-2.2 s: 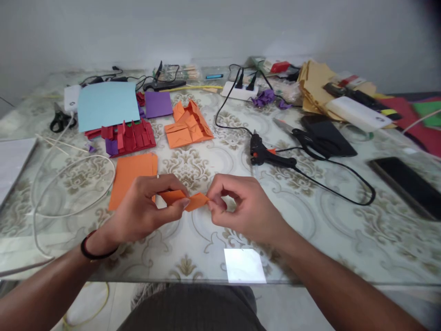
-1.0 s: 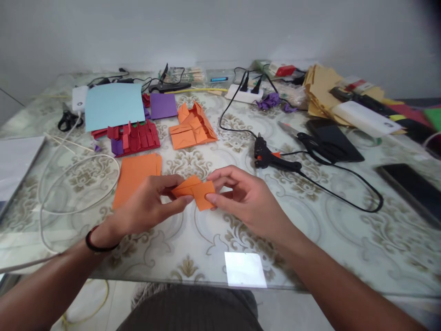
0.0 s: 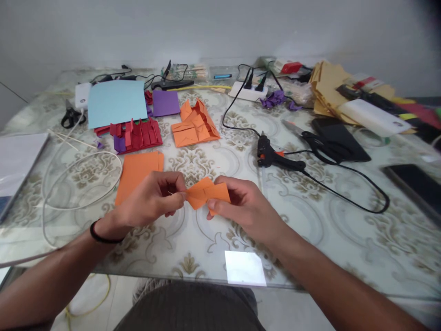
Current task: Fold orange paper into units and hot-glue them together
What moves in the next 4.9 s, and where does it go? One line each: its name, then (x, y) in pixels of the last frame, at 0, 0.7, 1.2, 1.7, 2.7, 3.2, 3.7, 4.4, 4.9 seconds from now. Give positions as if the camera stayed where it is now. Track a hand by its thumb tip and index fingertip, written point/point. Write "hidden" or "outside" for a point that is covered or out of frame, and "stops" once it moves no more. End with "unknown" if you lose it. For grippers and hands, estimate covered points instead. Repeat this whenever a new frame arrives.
folded orange paper: (207, 193) (204, 190) (198, 190) (194, 184) (203, 191) (206, 194) (203, 186) (197, 196) (199, 187)
left hand: (187, 201)/(179, 204) (201, 197)/(192, 210) (199, 198)/(188, 210) (195, 188)/(188, 193) (187, 187)/(202, 175) (193, 207)/(197, 199) (192, 199)/(191, 192) (195, 206)/(200, 198) (195, 196)/(195, 195)
right hand: (201, 207)/(213, 208) (200, 202)/(208, 202) (203, 204)/(205, 202) (210, 192)/(209, 177) (207, 205)/(205, 198) (214, 204)/(213, 191) (210, 202)/(206, 190) (210, 199)/(205, 195) (207, 199)/(207, 193)

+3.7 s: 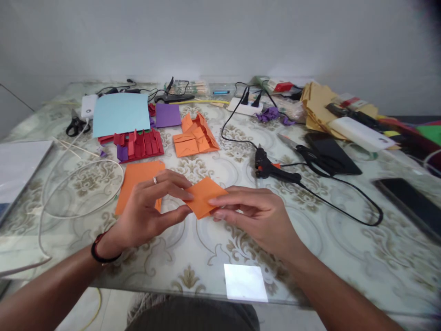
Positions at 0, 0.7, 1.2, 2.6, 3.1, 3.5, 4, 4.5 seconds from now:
folded orange paper: (205, 197) (199, 207) (200, 198) (192, 200) (192, 202) (194, 199) (198, 195) (203, 201)
left hand: (193, 209)/(193, 202) (196, 216)/(202, 208) (197, 206)/(197, 205) (198, 202)/(189, 207) (201, 204)/(194, 209) (197, 202)/(192, 202) (198, 192)/(184, 201) (182, 198)/(195, 203)
right hand: (211, 213)/(208, 201) (211, 210)/(206, 205) (209, 210)/(208, 204) (204, 207)/(202, 207) (205, 206)/(206, 211) (205, 204)/(208, 209) (211, 200)/(216, 209) (217, 195)/(216, 192)

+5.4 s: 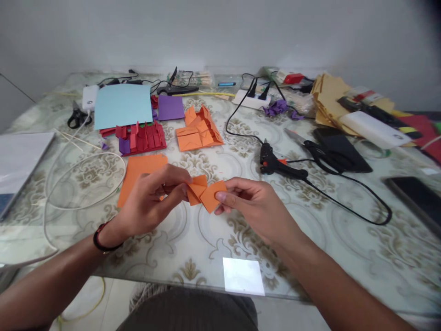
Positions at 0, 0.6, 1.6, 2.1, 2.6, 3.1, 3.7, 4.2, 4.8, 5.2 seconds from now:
folded orange paper: (205, 193) (205, 191) (203, 193) (203, 196) (207, 204) (206, 211) (199, 217) (207, 200) (202, 201) (200, 206)
left hand: (185, 188)/(189, 184) (191, 182)/(190, 191) (199, 187)/(196, 196) (198, 188)/(200, 203) (196, 207)/(206, 204) (197, 213)/(206, 212) (195, 216)/(202, 222) (186, 205)/(209, 205) (198, 213)/(208, 197) (204, 211)/(200, 219)
right hand: (211, 195)/(215, 197) (211, 193)/(217, 197) (208, 199)/(216, 201) (211, 196)/(213, 200) (212, 205)/(210, 207) (212, 209)/(206, 212) (209, 215)/(214, 221) (234, 188)/(228, 201) (218, 206)/(219, 211) (213, 214)/(216, 217)

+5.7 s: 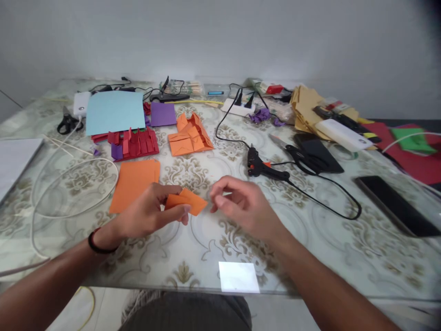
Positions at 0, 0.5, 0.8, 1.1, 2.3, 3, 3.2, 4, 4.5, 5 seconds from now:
folded orange paper: (186, 201) (195, 201) (194, 202) (186, 195) (196, 203) (207, 192) (199, 203) (196, 204) (194, 209) (200, 199)
left hand: (190, 207)/(187, 215) (195, 209)/(189, 216) (194, 209)/(193, 214) (190, 203)/(187, 211) (193, 209)/(182, 213) (177, 178)/(179, 192) (195, 204)/(199, 197) (190, 207)/(196, 203) (187, 217)/(175, 219) (180, 175)/(198, 198)
right hand: (214, 201)/(214, 202) (200, 212)/(202, 216) (202, 212)/(204, 214) (215, 198)/(218, 200) (198, 211)/(205, 216) (210, 194)/(214, 199) (206, 201)/(205, 206) (199, 204)/(198, 189) (196, 202)/(196, 183) (201, 201)/(197, 189)

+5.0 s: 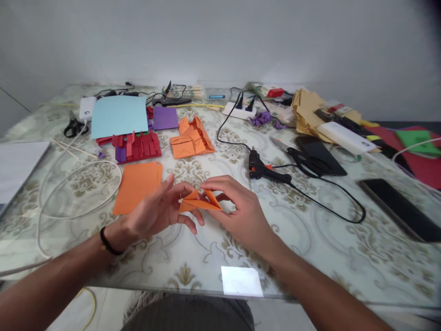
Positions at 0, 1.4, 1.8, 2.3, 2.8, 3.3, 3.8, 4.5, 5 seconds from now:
folded orange paper: (201, 201) (191, 196) (189, 196) (192, 197) (194, 199) (192, 195) (199, 203) (192, 211) (193, 211)
left hand: (182, 178)/(199, 200) (193, 198)/(190, 190) (194, 202)/(190, 206) (196, 207)/(194, 201) (193, 202)/(195, 194) (190, 196)/(190, 192) (196, 209)/(202, 209) (192, 198)/(178, 212) (199, 208)/(192, 215)
right hand: (203, 203)/(199, 191) (208, 196)/(209, 194) (207, 198)/(210, 200) (199, 204)/(201, 207) (208, 207)/(199, 206) (205, 200)/(211, 189) (202, 203)/(199, 194) (198, 200)/(196, 197) (198, 203)/(196, 199)

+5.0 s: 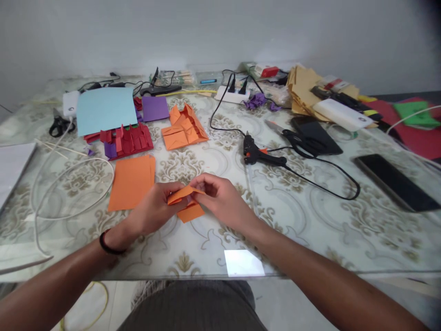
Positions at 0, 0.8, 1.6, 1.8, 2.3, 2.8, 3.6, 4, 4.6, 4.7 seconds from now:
folded orange paper: (187, 201) (184, 197) (187, 202) (186, 203) (190, 204) (190, 201) (196, 201) (195, 203) (193, 200) (189, 195)
left hand: (193, 198)/(187, 205) (187, 193)/(177, 202) (185, 195)/(188, 194) (183, 194)/(189, 196) (187, 201)/(187, 198) (187, 198)/(188, 188) (186, 199)/(187, 203) (185, 201)/(188, 196) (186, 196)/(188, 205) (185, 189)/(186, 200)
right hand: (192, 193)/(189, 190) (195, 189)/(193, 186) (203, 196)/(189, 194) (199, 195)/(192, 199) (197, 193)/(197, 195) (194, 195)/(192, 196) (197, 196)/(191, 189) (195, 195)/(191, 194) (196, 196)/(189, 184) (194, 193)/(190, 175)

